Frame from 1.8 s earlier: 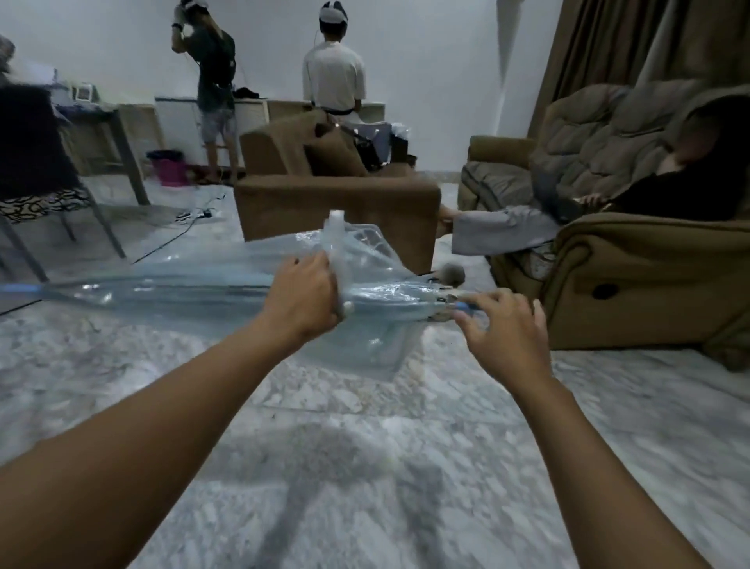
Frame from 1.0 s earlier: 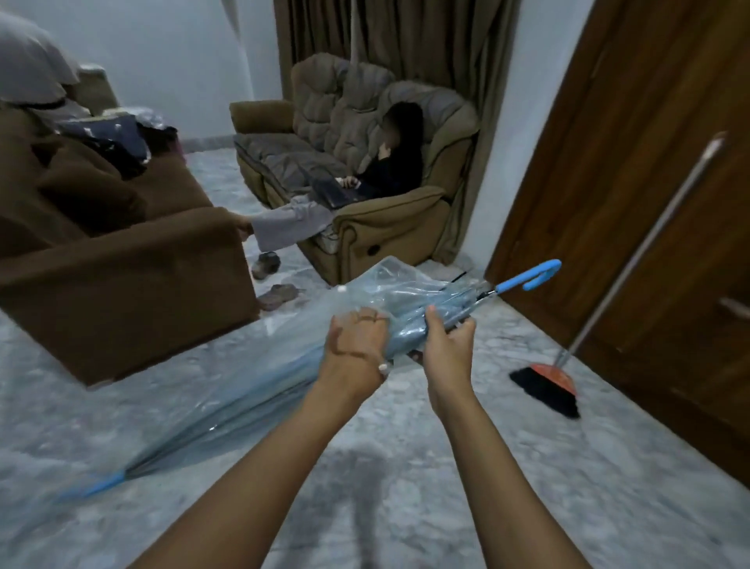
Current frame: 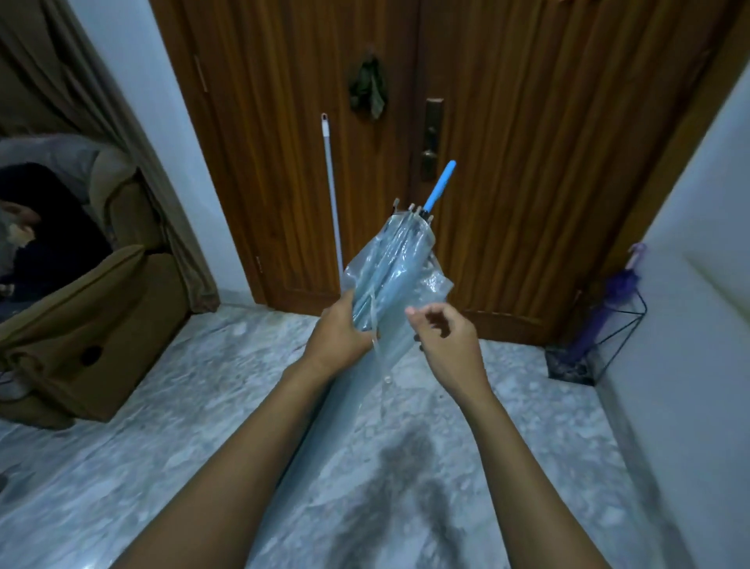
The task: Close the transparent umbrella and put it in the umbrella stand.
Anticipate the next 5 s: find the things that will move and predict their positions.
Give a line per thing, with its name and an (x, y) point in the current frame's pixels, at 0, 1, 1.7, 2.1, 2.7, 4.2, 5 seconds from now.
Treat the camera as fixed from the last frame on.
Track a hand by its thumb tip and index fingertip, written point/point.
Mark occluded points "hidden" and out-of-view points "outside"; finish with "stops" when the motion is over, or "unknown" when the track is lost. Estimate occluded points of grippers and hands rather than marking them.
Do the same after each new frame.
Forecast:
transparent umbrella with blue handle: (366, 350) (412, 299) (427, 303) (422, 303) (433, 302) (443, 295) (449, 291)
left hand: (388, 333)/(377, 296) (425, 254)/(416, 236) (427, 232)/(414, 230) (457, 269)/(445, 234) (459, 271)/(456, 255) (472, 252)/(476, 231) (473, 259)/(472, 229)
right hand: (409, 305)/(414, 318) (462, 280)/(452, 286) (462, 243)/(456, 249) (461, 241)/(451, 246) (461, 253)/(451, 260) (485, 232)/(475, 240) (488, 232)/(477, 236)

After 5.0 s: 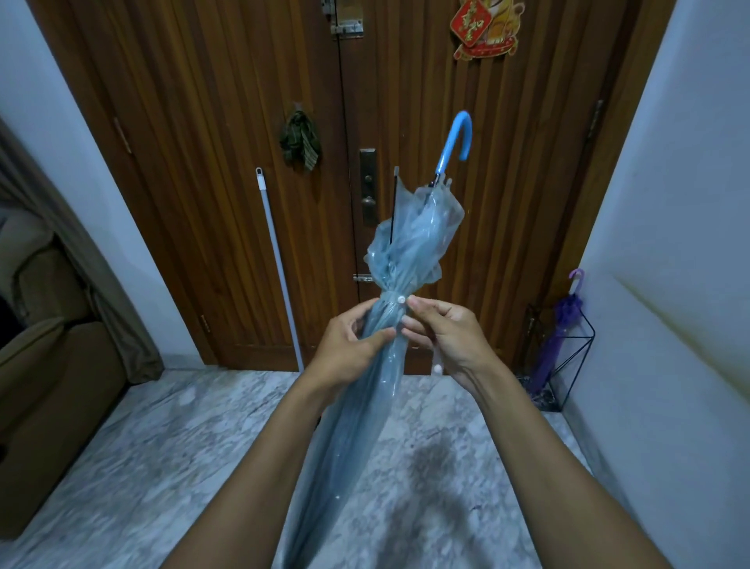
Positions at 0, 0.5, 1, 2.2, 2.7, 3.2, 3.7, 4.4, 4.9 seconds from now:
transparent umbrella with blue handle: (375, 370) (379, 361) (375, 361) (390, 354) (388, 342) (383, 362) (377, 369) (387, 370) (392, 348)
left hand: (397, 331)/(394, 297) (394, 322)/(386, 299) (395, 326)/(393, 291) (412, 323)/(420, 301) (428, 322)/(419, 284) (407, 321)/(401, 295) (406, 320)/(405, 306) (410, 320)/(410, 298) (411, 293)/(411, 275)
right hand: (409, 299)/(400, 303) (402, 296)/(401, 304) (409, 298)/(401, 299) (427, 290)/(430, 306) (418, 286)/(422, 295) (421, 299)/(421, 293) (417, 310)/(408, 305) (418, 309)/(402, 309) (427, 297)/(421, 289)

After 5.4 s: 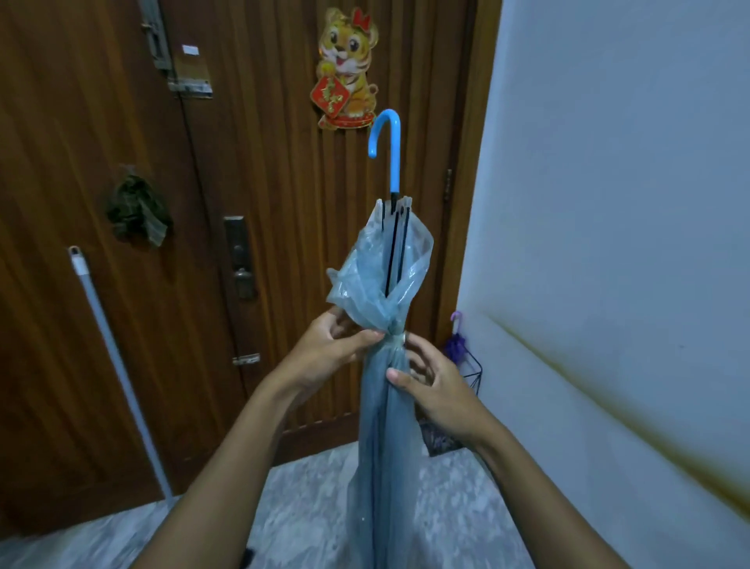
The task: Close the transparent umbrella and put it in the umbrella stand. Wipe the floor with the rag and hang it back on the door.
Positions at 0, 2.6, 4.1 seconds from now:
transparent umbrella with blue handle: (386, 405) (456, 363) (460, 373)
left hand: (385, 334)/(372, 300) (450, 359)/(459, 345) (428, 268)/(427, 269)
right hand: (386, 373)/(390, 338) (459, 366)/(463, 359) (439, 260)/(436, 260)

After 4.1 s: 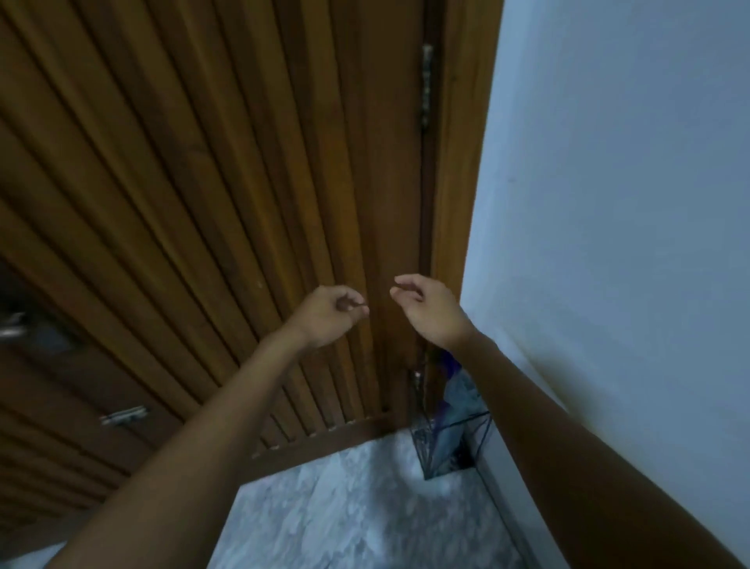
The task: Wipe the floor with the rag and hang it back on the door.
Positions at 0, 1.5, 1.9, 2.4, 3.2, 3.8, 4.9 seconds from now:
green plaid rag: hidden outside outside outside outside (370, 553) (465, 520)
left hand: (369, 305)/(367, 307) outside outside outside (3, 485)/(35, 485) (355, 493)/(356, 488) (434, 515)/(418, 495)
right hand: (392, 290)/(392, 281) outside outside outside outside (352, 530)/(366, 492) (462, 510)/(464, 516)

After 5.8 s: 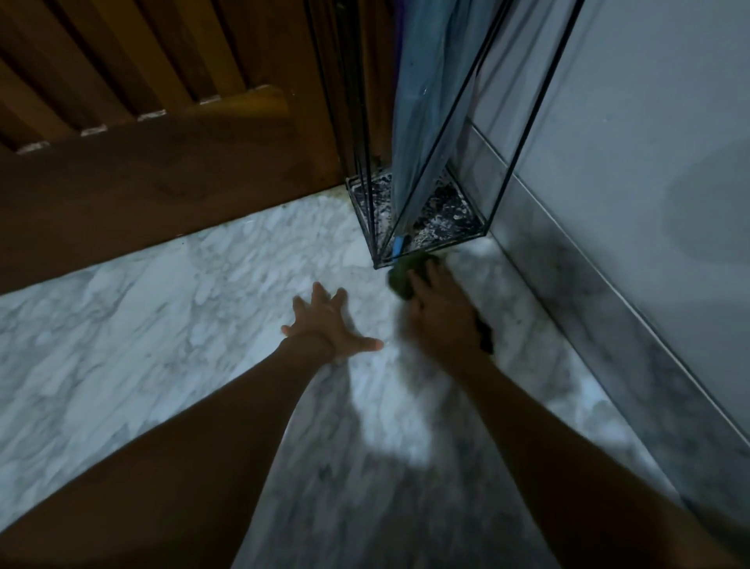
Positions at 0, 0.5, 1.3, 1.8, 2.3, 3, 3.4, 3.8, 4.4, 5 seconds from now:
green plaid rag: (420, 284) (478, 259) (362, 308) (327, 289) (335, 202) (307, 264) (392, 296) (483, 264) (357, 314) hidden
left hand: (383, 345)/(343, 287) (382, 345)/(344, 287) (354, 328)/(342, 303) (290, 316)/(260, 268) (293, 318)/(264, 265) (288, 317)/(261, 264) (367, 329)/(347, 290) (381, 337)/(352, 287) (321, 294)/(315, 291) unknown
right hand: (414, 302)/(416, 284) (485, 270)/(491, 257) (369, 328)/(367, 311) (333, 312)/(330, 288) (318, 213)/(332, 201) (297, 270)/(297, 248) (395, 312)/(392, 288) (481, 284)/(488, 260) (347, 312)/(339, 298) unknown

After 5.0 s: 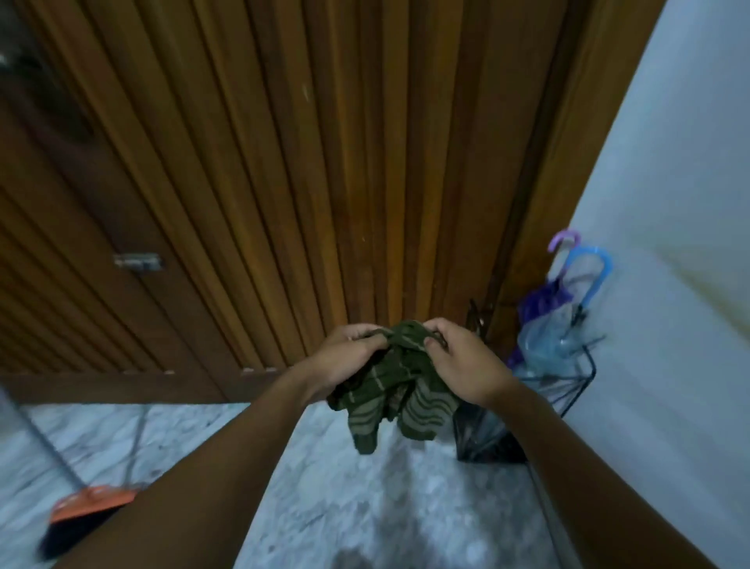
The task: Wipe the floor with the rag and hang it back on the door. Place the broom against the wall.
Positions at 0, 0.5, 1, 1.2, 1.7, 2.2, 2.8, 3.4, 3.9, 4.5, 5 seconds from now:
green plaid rag: (396, 378) (13, 10) outside outside outside outside outside outside stops
broom with gray handle and orange head: (29, 428) (29, 428) (29, 428) (29, 428) (29, 428) (29, 428) (29, 428) (29, 428) (0, 306) outside (162, 311)
left hand: (390, 341)/(401, 344) outside unknown
right hand: (423, 336)/(410, 340) outside unknown

